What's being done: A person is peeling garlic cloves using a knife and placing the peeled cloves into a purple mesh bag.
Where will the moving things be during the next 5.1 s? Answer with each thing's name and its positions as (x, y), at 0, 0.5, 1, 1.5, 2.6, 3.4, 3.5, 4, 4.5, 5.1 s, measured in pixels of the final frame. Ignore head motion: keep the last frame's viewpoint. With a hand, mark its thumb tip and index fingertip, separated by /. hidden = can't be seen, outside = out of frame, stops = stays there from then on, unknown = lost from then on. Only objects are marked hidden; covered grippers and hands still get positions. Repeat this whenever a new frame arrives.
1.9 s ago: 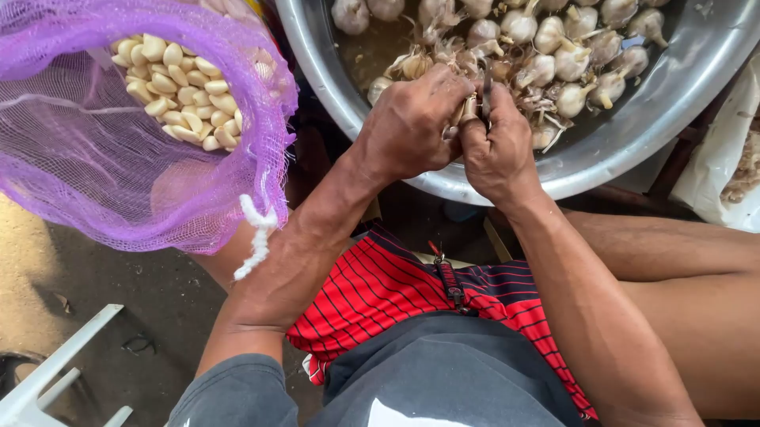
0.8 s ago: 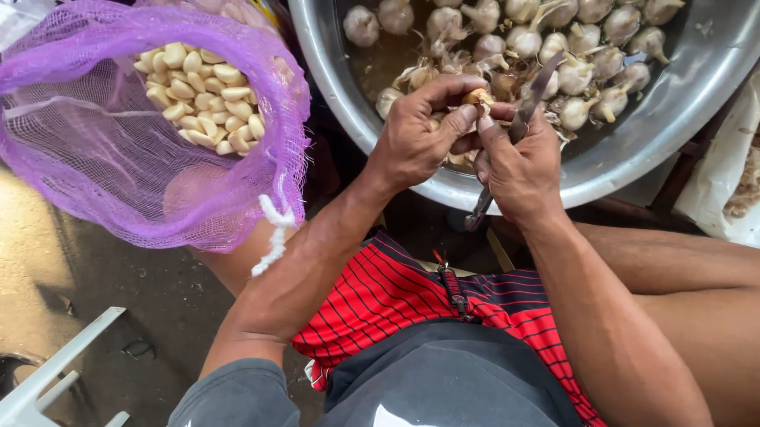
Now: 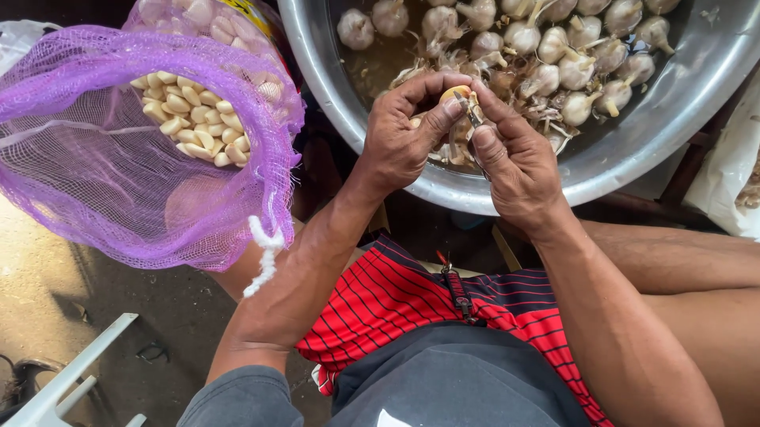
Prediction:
small kitchen knife: (477, 133) (476, 131) (475, 116) (496, 144) (521, 133) (508, 133) (513, 132) (517, 130) (524, 132) (527, 147)
partial garlic bulb: (417, 122) (420, 131) hidden hidden (417, 131) (421, 132) (416, 129) (336, 189) (91, 375) hidden
garlic clove: (456, 96) (458, 107) (467, 108) (473, 111) (462, 117) (463, 119) (463, 119) (448, 106) (154, 241) hidden
left hand: (462, 101)/(472, 84) (473, 108)/(478, 87) (468, 118)/(468, 96) (474, 116)/(487, 83) (467, 128)/(466, 100) (460, 122)/(467, 106) (456, 122)/(467, 105) (446, 106)/(458, 86) (118, 256)/(114, 241) (507, 134)/(499, 134)
right hand: (477, 132)/(477, 87) (480, 134)/(475, 107) (481, 129)/(476, 119) (513, 105)/(505, 125) (473, 115)/(477, 109) (483, 114)/(478, 113) (480, 119)/(477, 118) (479, 121)/(483, 123) (497, 97)/(508, 115) (501, 123)/(494, 114)

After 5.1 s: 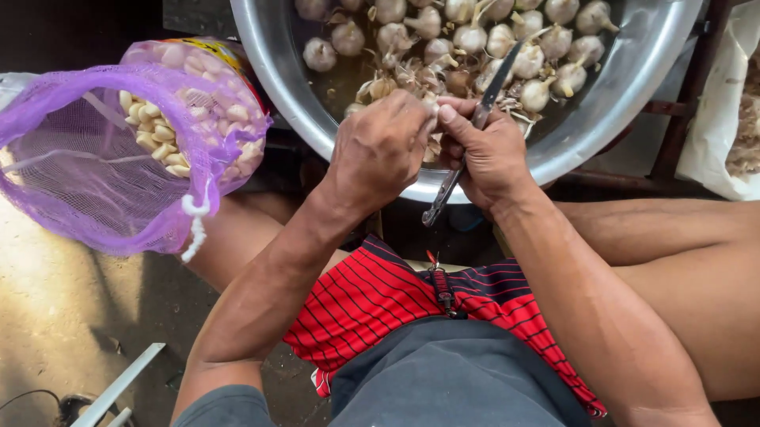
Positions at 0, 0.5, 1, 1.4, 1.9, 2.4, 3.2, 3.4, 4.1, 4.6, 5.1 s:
small kitchen knife: (473, 130) (465, 114) (468, 115) (459, 121) (468, 114) (467, 113) (460, 112) (472, 113) (183, 101) (478, 102) (462, 148)
garlic clove: (433, 110) (426, 105) (421, 96) (415, 99) (425, 105) (413, 109) (412, 108) (429, 109) (116, 146) hidden hidden
garlic clove: hidden hidden hidden hidden hidden hidden hidden hidden hidden (373, 85) (396, 68)
left hand: (431, 115)/(429, 117) (408, 99)/(409, 101) (411, 110)/(406, 96) (399, 103)/(399, 103) (412, 110)/(400, 62) (393, 106)/(388, 113) (395, 103)/(399, 108) (381, 84)/(378, 78) (397, 106)/(388, 86) (370, 100)/(377, 76) (397, 84)/(388, 44)
right hand: (443, 112)/(439, 105) (428, 111)/(426, 92) (429, 103)/(442, 84) (416, 116)/(424, 90) (421, 116)/(432, 100) (422, 120)/(427, 101) (417, 116)/(420, 99) (429, 118)/(431, 90) (98, 173)/(124, 128) (437, 75)/(435, 86) (442, 73)/(428, 72)

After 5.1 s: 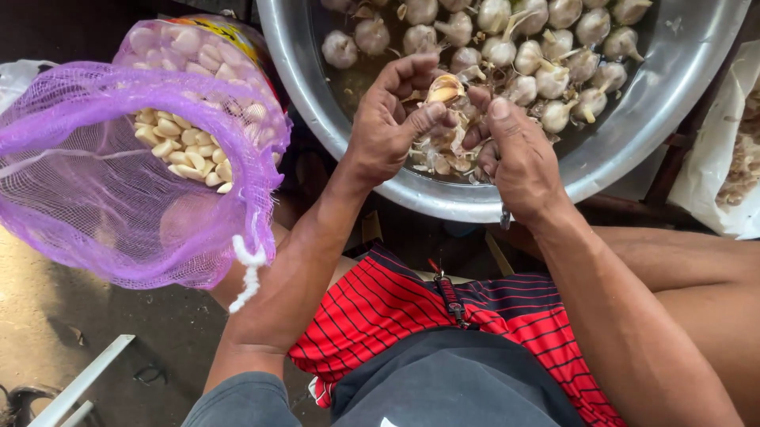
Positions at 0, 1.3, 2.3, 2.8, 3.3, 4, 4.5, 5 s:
small kitchen knife: (501, 178) (445, 135) (484, 161) (442, 132) (479, 181) (496, 167) (501, 134) (500, 138)
garlic clove: (444, 89) (429, 112) (441, 117) (421, 111) (425, 118) (433, 116) (454, 117) (447, 119)
left hand: (444, 106)/(437, 62) (430, 125)/(429, 92) (444, 131)/(445, 95) (419, 127)/(420, 90) (417, 129)/(429, 96) (446, 145)/(436, 103) (448, 137)/(449, 116) (431, 125)/(436, 125)
right hand: (497, 102)/(469, 92) (451, 148)/(438, 106) (475, 102)/(464, 102) (456, 140)/(444, 102) (464, 128)/(453, 112) (480, 106)/(468, 79) (474, 110)/(469, 106) (458, 121)/(469, 117)

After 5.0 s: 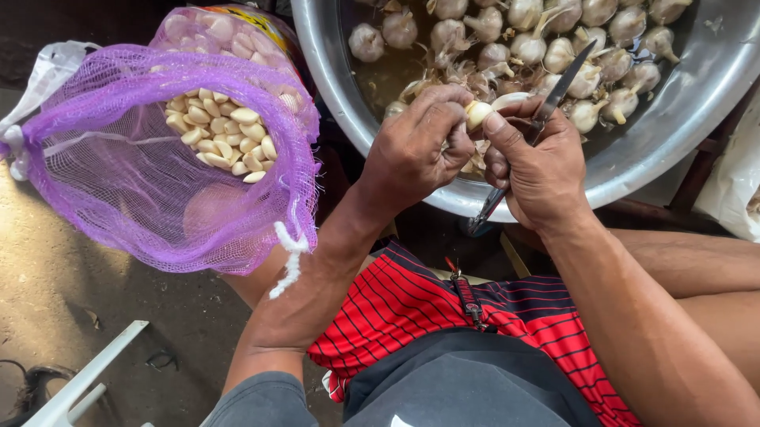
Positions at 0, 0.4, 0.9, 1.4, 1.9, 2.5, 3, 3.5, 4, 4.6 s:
small kitchen knife: (532, 135) (529, 139) (531, 140) (538, 140) (536, 139) (531, 131) (403, 115) (526, 147) stops
garlic clove: (479, 115) (476, 125) (480, 121) (481, 135) (488, 119) (494, 116) (289, 132) hidden hidden hidden
left hand: (464, 120)/(468, 120) (445, 126)/(448, 127) (478, 137)/(483, 105) (472, 135)/(476, 124) (463, 117)/(478, 117) (456, 109)/(466, 107) (449, 121)/(453, 82) (479, 132)/(468, 117) (432, 105)/(451, 108) (462, 140)/(466, 133)
right hand: (489, 117)/(499, 114) (483, 135)/(504, 117) (488, 127)/(492, 116) (496, 142)/(510, 141) (490, 129)/(490, 119) (492, 120)/(493, 100) (268, 132)/(289, 122) (479, 133)/(493, 137) (501, 140)/(487, 122) (488, 136)/(491, 124)

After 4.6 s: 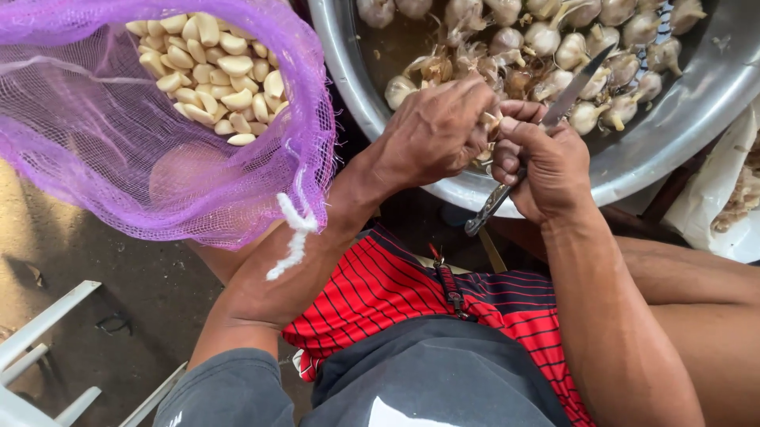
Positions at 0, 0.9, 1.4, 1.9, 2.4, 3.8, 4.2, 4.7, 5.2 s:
small kitchen knife: (539, 138) (540, 138) (541, 138) (535, 140) (542, 134) (550, 133) (553, 127) (552, 129) (630, 107)
garlic clove: (492, 120) (508, 111) (513, 108) (502, 115) (505, 110) (502, 114) (504, 118) (504, 121) (532, 108)
left hand: (473, 123)/(480, 116) (494, 108)/(486, 112) (490, 103)/(493, 109) (471, 90)/(487, 76) (493, 130)/(509, 110) (492, 105)/(501, 107) (500, 115)/(498, 113) (493, 99)/(492, 113) (477, 89)/(467, 83)
right hand: (500, 122)/(503, 111) (509, 110)/(520, 108) (510, 108)/(518, 107) (510, 114)/(516, 107) (505, 113)/(510, 109) (507, 118)/(507, 113) (502, 121)/(507, 111) (510, 119)/(522, 98) (548, 99)/(552, 83)

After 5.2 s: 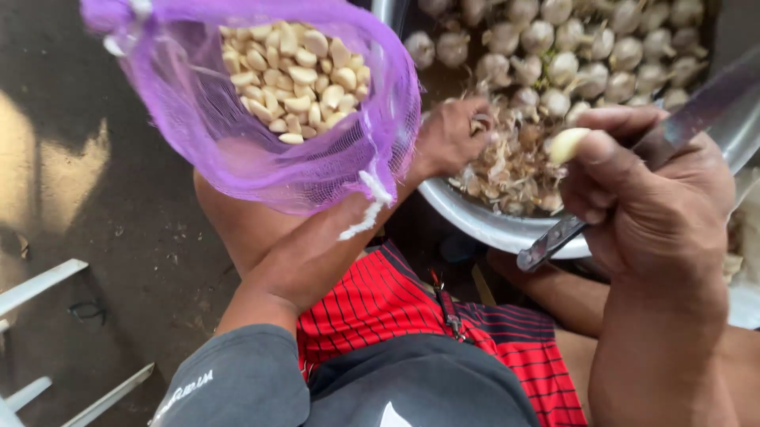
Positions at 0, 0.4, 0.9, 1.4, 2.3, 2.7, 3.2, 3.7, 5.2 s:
small kitchen knife: (647, 154) (593, 121) (546, 190) (555, 188) (559, 187) (571, 187) (563, 193) stops
garlic clove: hidden hidden (517, 162) (519, 167) (517, 176) (535, 166) (525, 171) (526, 172) (533, 164)
left hand: (504, 133)/(495, 127) (504, 139)/(507, 134) (514, 177)/(525, 160) (505, 169)/(510, 171) (527, 146)/(521, 149) (527, 171)/(532, 161) (535, 179)/(513, 171) (523, 160)/(527, 155) (532, 168)/(541, 161)
right hand: (583, 138)/(585, 128) (527, 28)/(517, 14) (521, 163)/(522, 159) (524, 167)/(524, 164) (520, 178)/(528, 167) (536, 171)/(548, 164) (523, 173)/(534, 172) (529, 172)/(537, 171) (535, 173)/(536, 155)

